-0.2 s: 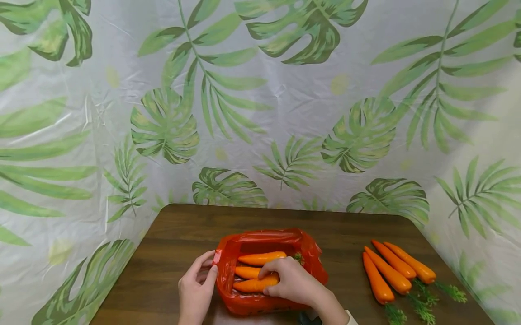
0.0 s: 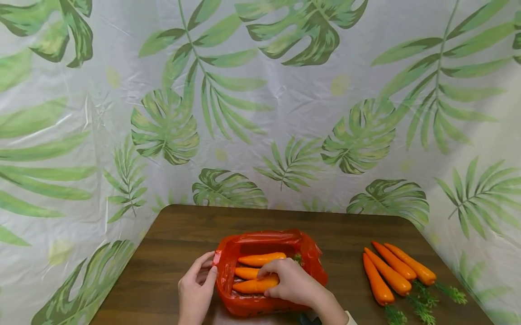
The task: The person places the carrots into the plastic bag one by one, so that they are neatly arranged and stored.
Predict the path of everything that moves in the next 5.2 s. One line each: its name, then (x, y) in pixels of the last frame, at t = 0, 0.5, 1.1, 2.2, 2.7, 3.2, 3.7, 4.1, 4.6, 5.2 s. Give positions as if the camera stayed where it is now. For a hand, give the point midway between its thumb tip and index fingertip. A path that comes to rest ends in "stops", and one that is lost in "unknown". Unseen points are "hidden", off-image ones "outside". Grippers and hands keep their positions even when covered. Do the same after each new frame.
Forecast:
right hand: (264, 285) (268, 283) (270, 276) (289, 269) (305, 269) (321, 271) (332, 273) (342, 272) (352, 273) (364, 272)

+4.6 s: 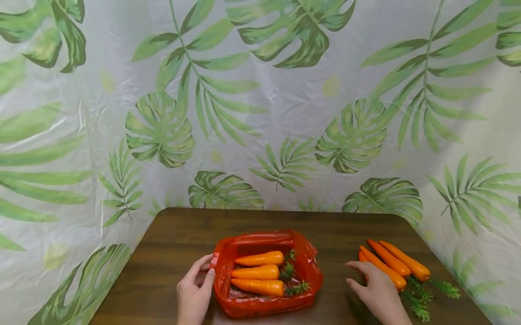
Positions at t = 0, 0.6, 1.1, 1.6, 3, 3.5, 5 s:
dark orange carrot: (363, 258) (363, 258) (369, 273) (359, 273) (343, 258) (334, 252) (296, 240)
right hand: (348, 271) (359, 270) (362, 274) (362, 277) (355, 264) (346, 255) (312, 244)

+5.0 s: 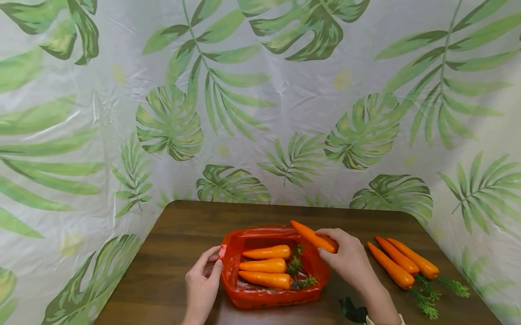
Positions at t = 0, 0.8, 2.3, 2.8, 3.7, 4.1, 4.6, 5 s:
dark orange carrot: (313, 237) (291, 242) (276, 243) (271, 243) stops
right hand: (320, 240) (297, 245) (283, 245) (280, 243) (278, 240) (277, 241) (283, 238) (287, 238)

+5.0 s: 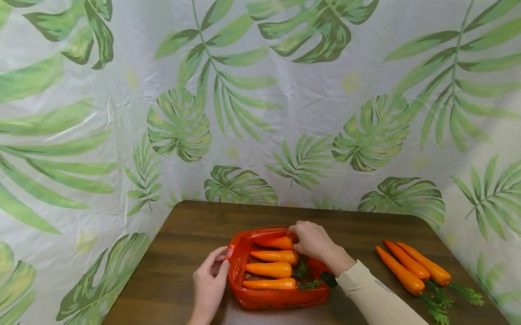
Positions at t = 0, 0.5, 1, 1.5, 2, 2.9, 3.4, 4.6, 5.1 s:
right hand: (294, 240) (294, 241) (306, 234) (325, 235) (348, 242) (383, 254) (400, 263) (400, 275) (399, 276)

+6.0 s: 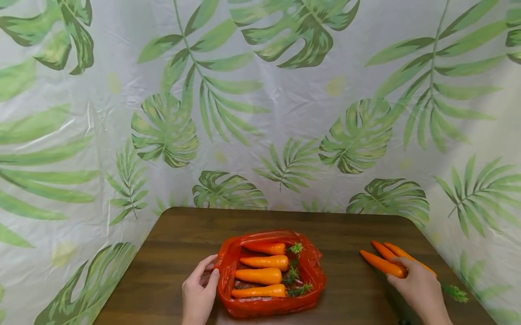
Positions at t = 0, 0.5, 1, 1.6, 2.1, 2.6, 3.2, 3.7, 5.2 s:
orange carrot: (383, 265) (384, 256) (373, 253) (356, 251) (345, 251) (333, 251) (313, 249) (293, 254) (260, 278)
right hand: (390, 265) (391, 258) (380, 253) (364, 252) (355, 252) (343, 252) (324, 251) (306, 253) (270, 273)

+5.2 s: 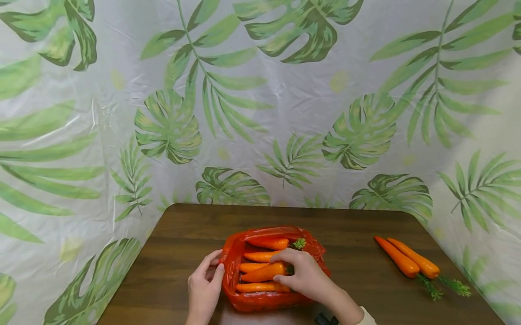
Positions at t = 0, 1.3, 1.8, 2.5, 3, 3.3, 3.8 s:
right hand: (274, 268) (270, 275) (277, 267) (305, 256) (320, 255) (332, 253) (355, 250)

